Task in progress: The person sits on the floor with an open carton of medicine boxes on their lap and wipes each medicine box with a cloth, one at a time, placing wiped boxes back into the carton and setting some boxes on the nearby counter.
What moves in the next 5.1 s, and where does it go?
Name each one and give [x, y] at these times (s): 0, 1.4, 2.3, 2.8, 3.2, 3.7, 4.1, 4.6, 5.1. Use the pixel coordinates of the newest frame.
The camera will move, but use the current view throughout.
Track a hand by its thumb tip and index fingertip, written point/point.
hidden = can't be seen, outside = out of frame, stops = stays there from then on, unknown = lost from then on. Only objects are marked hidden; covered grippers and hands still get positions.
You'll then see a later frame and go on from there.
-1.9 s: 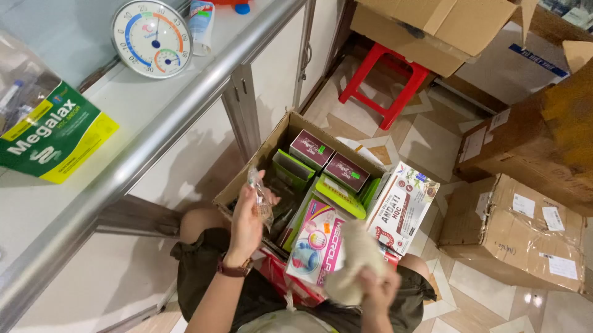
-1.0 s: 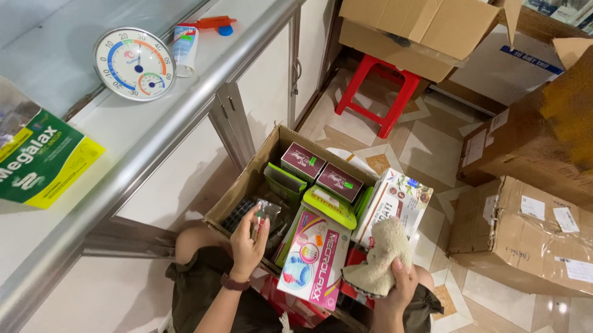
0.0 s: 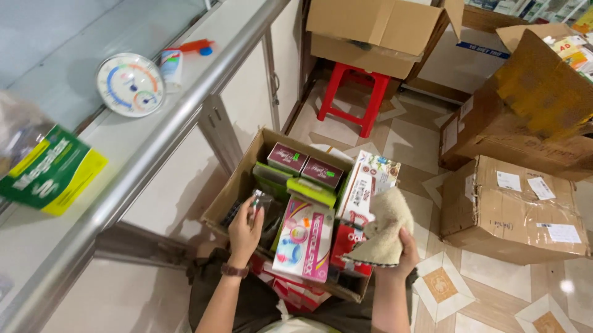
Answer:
cream wiping cloth with checkered trim: [385, 229] outside outside outside outside outside outside outside outside
small tube in clear plastic wrapper: [257, 203] [568, 254] hidden hidden hidden hidden hidden outside hidden
left hand: [261, 211]/[254, 198] [589, 277]/[574, 265] outside outside outside outside outside outside outside
right hand: [403, 230]/[395, 211] outside outside outside outside outside outside outside outside

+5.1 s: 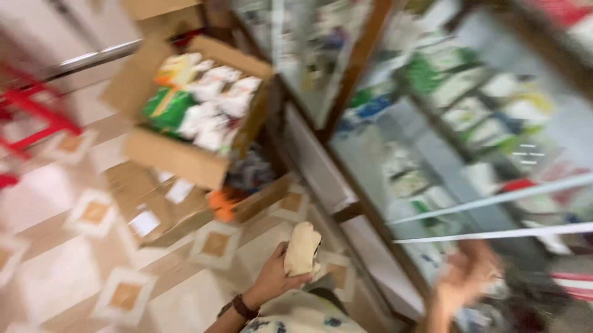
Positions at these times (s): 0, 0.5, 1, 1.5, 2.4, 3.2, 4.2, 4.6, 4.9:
cream wiping cloth with checkered trim: [302, 250] [194, 284] [156, 290] [225, 253] [301, 236] [298, 257] [181, 268] [174, 302] [84, 278]
small tube in clear plastic wrapper: hidden hidden hidden hidden hidden hidden hidden [141, 321] [41, 323]
left hand: [312, 278]/[307, 254] [219, 303]/[204, 284] [186, 301]/[163, 289] [229, 277]/[225, 251] [291, 260]/[296, 244] [281, 279]/[291, 262] [198, 296]/[186, 276] [168, 328]/[159, 316] [69, 329]/[58, 316]
right hand: [455, 257]/[475, 242] [191, 310]/[192, 281] [155, 306]/[157, 282] [227, 269]/[234, 252] [306, 254]/[314, 246] [299, 276]/[308, 270] [180, 286]/[179, 267] [171, 300]/[171, 296] [79, 262]/[78, 269]

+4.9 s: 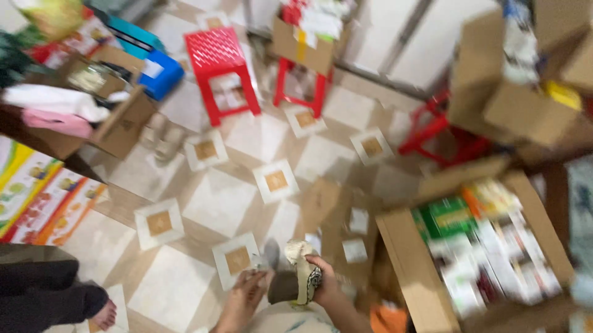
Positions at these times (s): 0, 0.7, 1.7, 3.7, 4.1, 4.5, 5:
cream wiping cloth with checkered trim: [302, 269] [288, 103] [345, 13] outside outside outside outside
small tube in clear plastic wrapper: [257, 265] [245, 92] outside outside outside outside outside
left hand: [263, 290]/[266, 272] [247, 97]/[243, 84] outside outside outside outside outside
right hand: [312, 258]/[304, 257] [290, 89]/[289, 100] [353, 5]/[349, 15] unknown

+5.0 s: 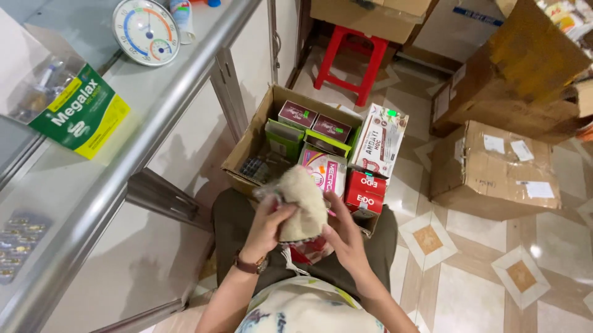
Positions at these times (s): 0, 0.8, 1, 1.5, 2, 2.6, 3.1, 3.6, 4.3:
cream wiping cloth with checkered trim: [300, 203] [297, 196] [294, 189] [305, 170] [305, 211] [296, 201] [310, 192] [329, 174] [324, 171]
small tube in clear plastic wrapper: [268, 195] [306, 157] [303, 157] [300, 197] [288, 170] [304, 168] [318, 169] [317, 211] [316, 214]
left hand: [288, 205]/[291, 190] [290, 159]/[307, 142] [285, 159]/[301, 141] [295, 173]/[311, 161] [284, 165]/[288, 149] [289, 172]/[299, 157] [296, 179]/[313, 160] [320, 197]/[328, 182] [304, 188]/[324, 179]
right hand: [324, 227]/[327, 201] [309, 216]/[313, 192] [300, 206]/[302, 184] [309, 187]/[311, 162] [313, 223]/[304, 205] [304, 220]/[300, 200] [317, 207]/[316, 187] [336, 190]/[338, 165] [326, 185]/[331, 164]

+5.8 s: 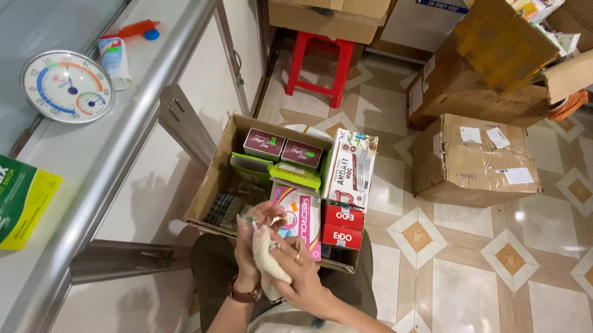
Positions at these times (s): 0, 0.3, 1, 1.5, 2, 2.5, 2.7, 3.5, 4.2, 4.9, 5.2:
cream wiping cloth with checkered trim: [269, 262] [272, 270] [317, 253] [345, 237] [353, 240] [353, 242] [347, 245] [315, 254] [310, 272] stops
small tube in clear plastic wrapper: [248, 227] [236, 208] [216, 207] [216, 207] [235, 206] [231, 211] [233, 212] [163, 200] [252, 183] [237, 165] [260, 158]
left hand: [239, 218]/[269, 203] [225, 196]/[242, 198] [206, 199]/[222, 191] [207, 203]/[218, 190] [227, 198]/[247, 184] [206, 197]/[239, 185] [210, 198]/[242, 185] [141, 189]/[170, 162] [246, 175]/[245, 162] [234, 157]/[228, 150] [257, 150]/[257, 150]
right hand: [271, 272]/[270, 247] [285, 282]/[275, 264] [326, 248]/[318, 235] [358, 232]/[350, 207] [368, 236]/[359, 210] [367, 236]/[359, 210] [361, 239]/[351, 212] [325, 239]/[317, 227] [316, 268]/[305, 255] [314, 273]/[304, 259] [313, 276]/[304, 262]

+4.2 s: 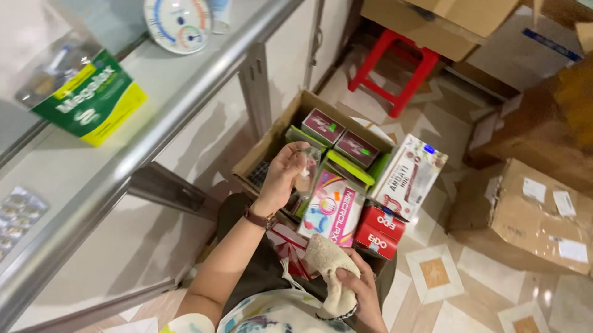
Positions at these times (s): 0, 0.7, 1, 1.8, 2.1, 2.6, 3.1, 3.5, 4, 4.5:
cream wiping cloth with checkered trim: [332, 273] [330, 275] [328, 276] [325, 277] [328, 277] [333, 278] [335, 277] [350, 260] [353, 252] [300, 244]
small tube in clear plastic wrapper: [307, 168] [294, 147] [313, 148] hidden hidden hidden hidden hidden hidden hidden
small tube in clear plastic wrapper: hidden hidden hidden hidden hidden hidden [306, 167] [311, 174] [302, 205] [320, 209]
left hand: [304, 159]/[307, 146] [294, 138]/[291, 130] [313, 140]/[313, 140] [315, 161]/[317, 160] [298, 160]/[297, 161] [295, 173]/[290, 170] [290, 168]/[292, 170] [309, 188]/[313, 172] [293, 199]/[317, 187] [293, 200]/[326, 188]
right hand: [340, 271]/[331, 255] [335, 275]/[328, 258] [332, 278]/[326, 262] [329, 279]/[324, 263] [332, 277]/[326, 263] [336, 280]/[330, 263] [341, 278]/[334, 262] [366, 257]/[360, 233] [357, 259]/[367, 235] [298, 260]/[300, 241]

